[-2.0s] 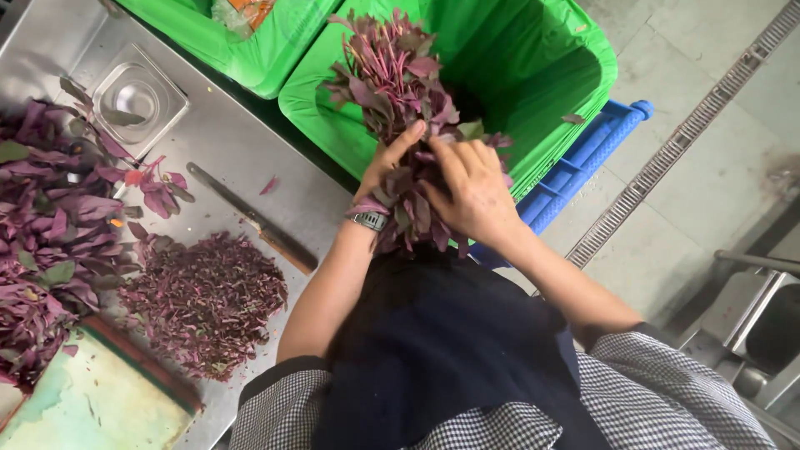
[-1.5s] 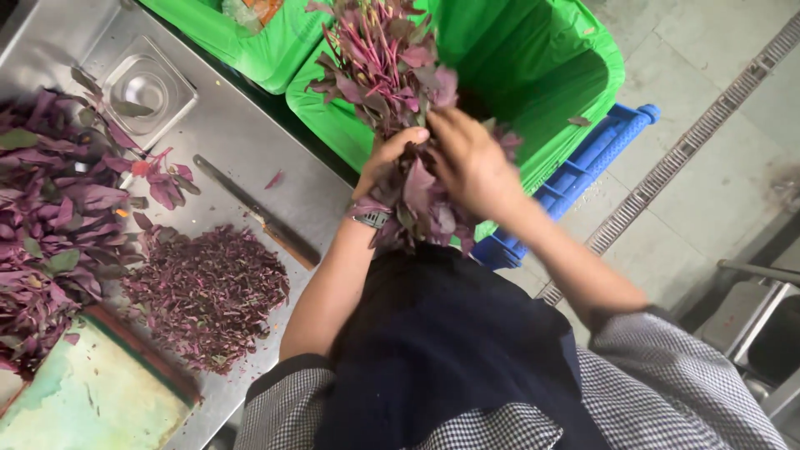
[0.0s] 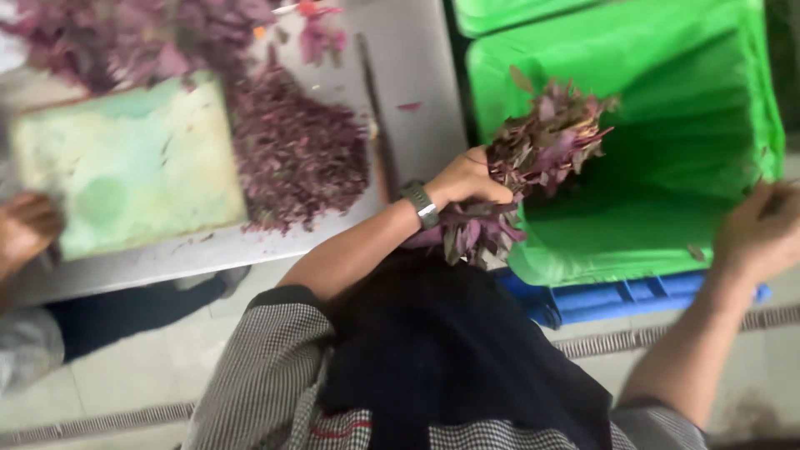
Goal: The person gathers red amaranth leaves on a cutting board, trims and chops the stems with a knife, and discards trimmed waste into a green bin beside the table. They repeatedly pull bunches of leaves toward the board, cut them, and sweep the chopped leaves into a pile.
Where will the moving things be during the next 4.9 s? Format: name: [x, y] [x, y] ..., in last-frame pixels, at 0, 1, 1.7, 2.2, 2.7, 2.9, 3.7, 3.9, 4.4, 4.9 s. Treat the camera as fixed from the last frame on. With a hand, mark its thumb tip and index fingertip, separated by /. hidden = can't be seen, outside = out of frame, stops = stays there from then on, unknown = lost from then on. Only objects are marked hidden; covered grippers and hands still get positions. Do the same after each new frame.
bunch of red amaranth leaves: [515, 169] [184, 144] [173, 146] [180, 140] [188, 144] [181, 144] [198, 144] [198, 143] [173, 157] [132, 167]
long kitchen knife with dark handle: [375, 119] [395, 86] [176, 148] [186, 139] [185, 148] [192, 115] [182, 124] [187, 130] [241, 166] [439, 119]
pink amaranth stem ends: [569, 122] [238, 104] [228, 102] [241, 99] [244, 105] [231, 104] [255, 102] [258, 103] stops
left hand: [506, 196]/[505, 177] [207, 154]/[171, 107] [205, 156]/[161, 129] [212, 158]/[163, 115] [217, 162]/[172, 118] [213, 162]/[166, 116] [225, 158]/[189, 117] [227, 159]/[193, 120] [220, 164]/[195, 133] [196, 174]/[168, 143]
right hand: [743, 200]/[748, 192] [431, 146]/[438, 140] [252, 208]/[252, 185] [250, 208]/[254, 188] [251, 209]/[256, 190] [235, 196]/[253, 183] [242, 185]/[256, 183] [248, 191]/[261, 186] [289, 224]/[304, 216] [455, 178]/[467, 177]

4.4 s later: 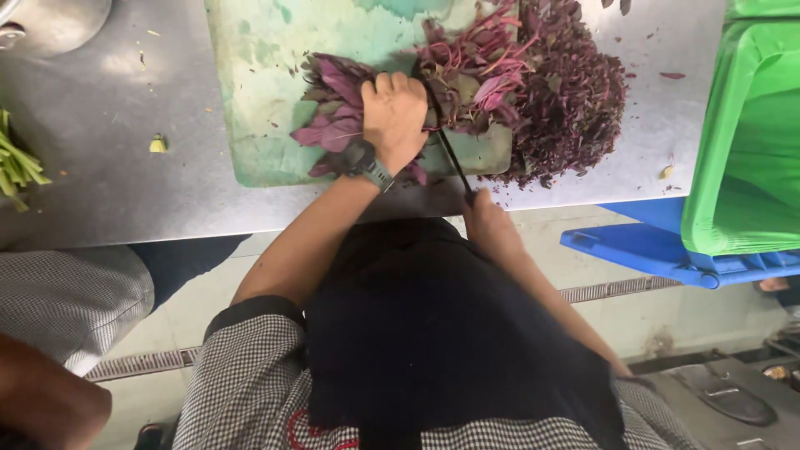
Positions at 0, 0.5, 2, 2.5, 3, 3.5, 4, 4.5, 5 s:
bunch of red amaranth leaves: [369, 115] [334, 124] [293, 173] [293, 194] [273, 222] [347, 147] [348, 88] [367, 101] [380, 93]
long kitchen knife with dark handle: [446, 140] [681, 136] [642, 124] [642, 124] [642, 124] [642, 124] [642, 124] [627, 115] [549, 132]
left hand: [421, 133]/[408, 93] [399, 142]/[388, 104] [265, 140]/[251, 129] [280, 175]/[257, 151] [271, 206]/[248, 179] [370, 131]/[353, 96] [410, 110]/[410, 76] [433, 117]/[429, 73] [456, 115]/[447, 76]
right hand: [463, 204]/[480, 199] [638, 185]/[653, 187] unknown

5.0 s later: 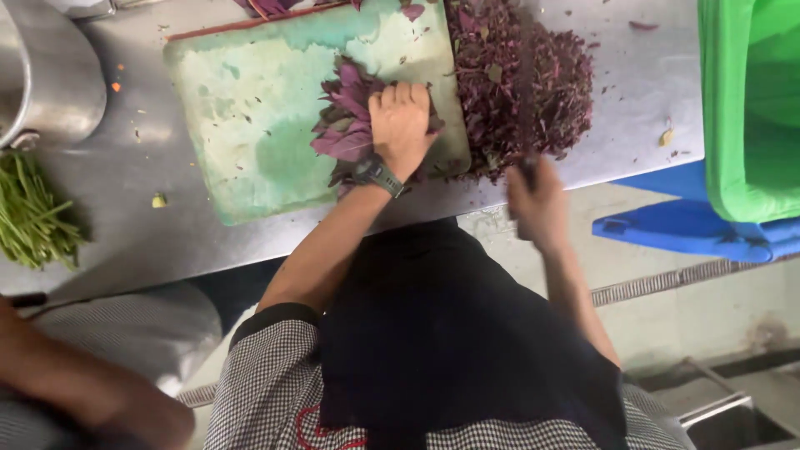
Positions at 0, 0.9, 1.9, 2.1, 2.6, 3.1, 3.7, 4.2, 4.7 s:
bunch of red amaranth leaves: [362, 127] [355, 120] [353, 122] [351, 121] [353, 119] [355, 121] [361, 120] [362, 124] [332, 92]
long kitchen knife with dark handle: [525, 125] [435, 68] [419, 132] [426, 135] [422, 128] [423, 130] [437, 126] [450, 126] [445, 134]
left hand: [438, 129]/[419, 96] [406, 143]/[408, 109] [404, 142]/[405, 120] [403, 141]/[405, 117] [404, 139]/[405, 119] [402, 138]/[407, 116] [409, 143]/[410, 113] [400, 146]/[394, 95] [370, 101]/[372, 74]
right hand: [509, 171]/[515, 163] [422, 123]/[432, 108] [430, 184]/[447, 185] [435, 198]/[457, 200] [433, 186]/[452, 183] [434, 187]/[454, 187] [442, 180]/[461, 183] [456, 184]/[474, 184] [458, 192]/[474, 186]

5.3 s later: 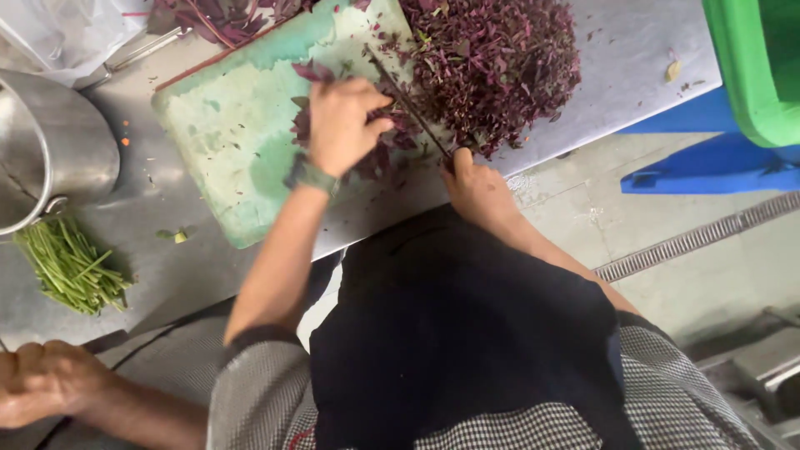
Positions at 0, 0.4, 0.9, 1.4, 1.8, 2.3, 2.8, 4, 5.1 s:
bunch of red amaranth leaves: [350, 125] [355, 121] [350, 120] [348, 125] [350, 121] [353, 125] [353, 120] [361, 105] [365, 122]
long kitchen knife with dark handle: [412, 112] [414, 125] [401, 107] [400, 109] [393, 100] [393, 101] [435, 100] [426, 84] [432, 122]
left hand: [389, 123]/[386, 97] [381, 120]/[374, 90] [380, 123]/[375, 94] [382, 125]/[375, 94] [383, 126]/[375, 96] [382, 124]/[373, 94] [375, 115]/[364, 74] [396, 121]/[397, 86] [397, 119]/[394, 92]
right hand: [443, 172]/[464, 166] [440, 179]/[462, 178] [431, 165]/[453, 161] [432, 170]/[453, 167] [418, 150]/[440, 144] [417, 153]/[434, 146] [449, 146]/[471, 145] [448, 151]/[468, 146] [453, 177]/[478, 173]

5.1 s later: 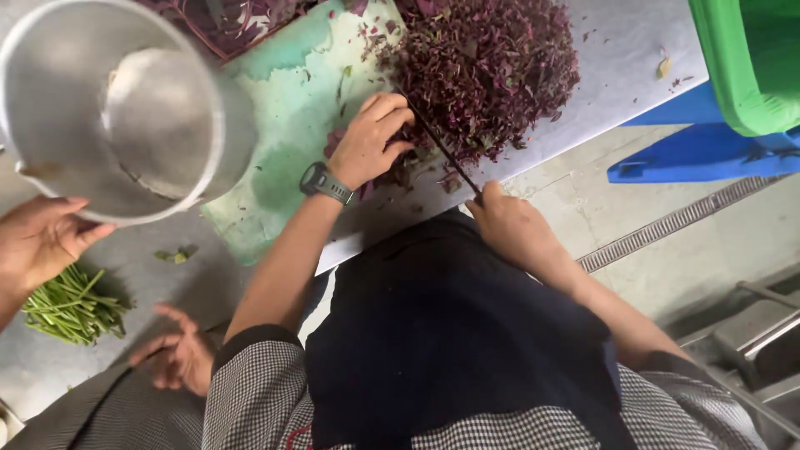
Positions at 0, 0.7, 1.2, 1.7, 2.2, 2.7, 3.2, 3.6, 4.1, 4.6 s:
bunch of red amaranth leaves: [378, 153] [380, 152] [379, 156] [375, 148] [380, 136] [360, 120] [393, 119] [407, 132] stops
long kitchen knife with dark handle: [442, 148] [418, 126] [418, 127] [414, 123] [456, 106] [450, 111] [447, 121] [442, 124] [423, 106] [425, 107]
left hand: [410, 148]/[408, 123] [409, 148]/[404, 125] [408, 147]/[403, 127] [406, 145]/[400, 124] [400, 137]/[379, 88] [389, 115]/[389, 76] [405, 130]/[414, 106] [412, 131]/[413, 114] stops
right hand: [465, 203]/[490, 199] [433, 165]/[452, 155] [435, 166]/[455, 159] [429, 166]/[448, 156] [469, 145]/[491, 144] [465, 157]/[484, 152] [464, 161]/[485, 159] [472, 176]/[490, 170] [456, 161]/[472, 156] [449, 156]/[465, 149]

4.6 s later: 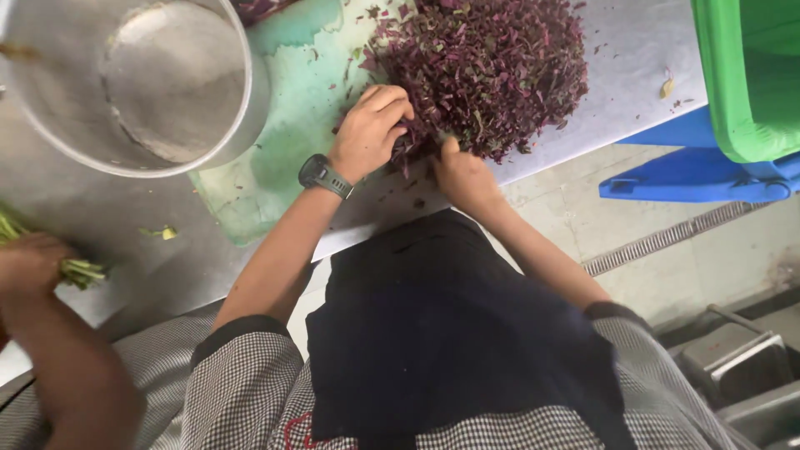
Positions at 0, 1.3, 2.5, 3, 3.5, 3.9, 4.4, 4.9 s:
bunch of red amaranth leaves: [398, 132] [391, 137] [377, 132] [400, 128] stops
long kitchen knife with dark handle: [418, 110] [418, 132] [425, 121] [441, 139] [422, 120] [421, 119] [429, 126] [431, 133]
left hand: [404, 132]/[407, 117] [401, 135]/[403, 121] [396, 135]/[391, 97] [408, 134]/[408, 119] [406, 140]/[403, 126] stops
right hand: [437, 161]/[453, 156] [433, 178]/[452, 171] [448, 176]/[468, 173] [469, 189]/[491, 187] [455, 175]/[477, 171] [448, 171]/[470, 167] [453, 180]/[475, 178] [458, 188]/[478, 183]

